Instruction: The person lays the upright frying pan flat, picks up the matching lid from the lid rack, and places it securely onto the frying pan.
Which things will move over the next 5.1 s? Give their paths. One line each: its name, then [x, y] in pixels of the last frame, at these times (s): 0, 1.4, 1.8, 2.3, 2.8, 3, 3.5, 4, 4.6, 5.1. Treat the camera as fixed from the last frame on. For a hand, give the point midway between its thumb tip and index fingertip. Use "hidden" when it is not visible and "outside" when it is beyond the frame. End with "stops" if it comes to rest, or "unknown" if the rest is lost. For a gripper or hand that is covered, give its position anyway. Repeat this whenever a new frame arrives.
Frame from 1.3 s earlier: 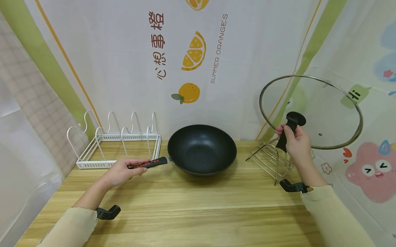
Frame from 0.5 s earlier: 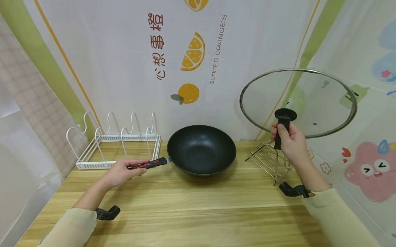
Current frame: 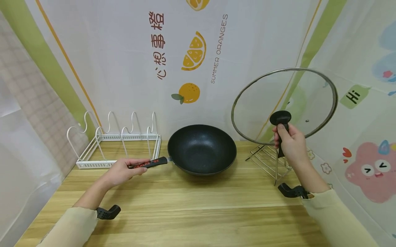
glass lid with black handle: [285, 107] [241, 123] [227, 129] [214, 140] [205, 145] [204, 147] stops
right hand: [272, 127] [251, 129] [237, 129] [219, 133] [208, 136] [205, 138] [202, 140] [200, 141] [199, 139] [199, 137]

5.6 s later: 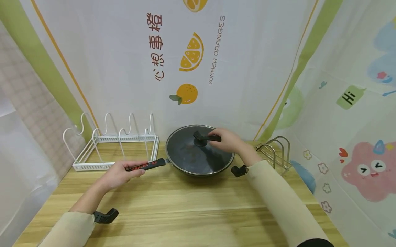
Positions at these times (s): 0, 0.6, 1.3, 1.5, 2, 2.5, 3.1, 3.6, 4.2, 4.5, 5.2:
right hand: [206, 140] [215, 140] [217, 139] [217, 139] [217, 139] [217, 139] [216, 140] [214, 142] [212, 143] stops

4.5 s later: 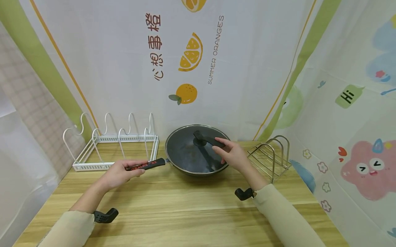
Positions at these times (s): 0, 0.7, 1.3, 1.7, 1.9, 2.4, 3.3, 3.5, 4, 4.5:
right hand: [211, 143] [211, 145] [209, 147] [206, 147] [205, 147] [203, 148] [199, 148] [198, 148] [195, 148] [194, 149]

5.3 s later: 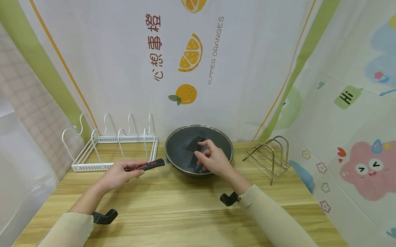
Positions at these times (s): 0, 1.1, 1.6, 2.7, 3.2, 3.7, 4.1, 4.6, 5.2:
right hand: [193, 149] [186, 145] [183, 145] [180, 143] stops

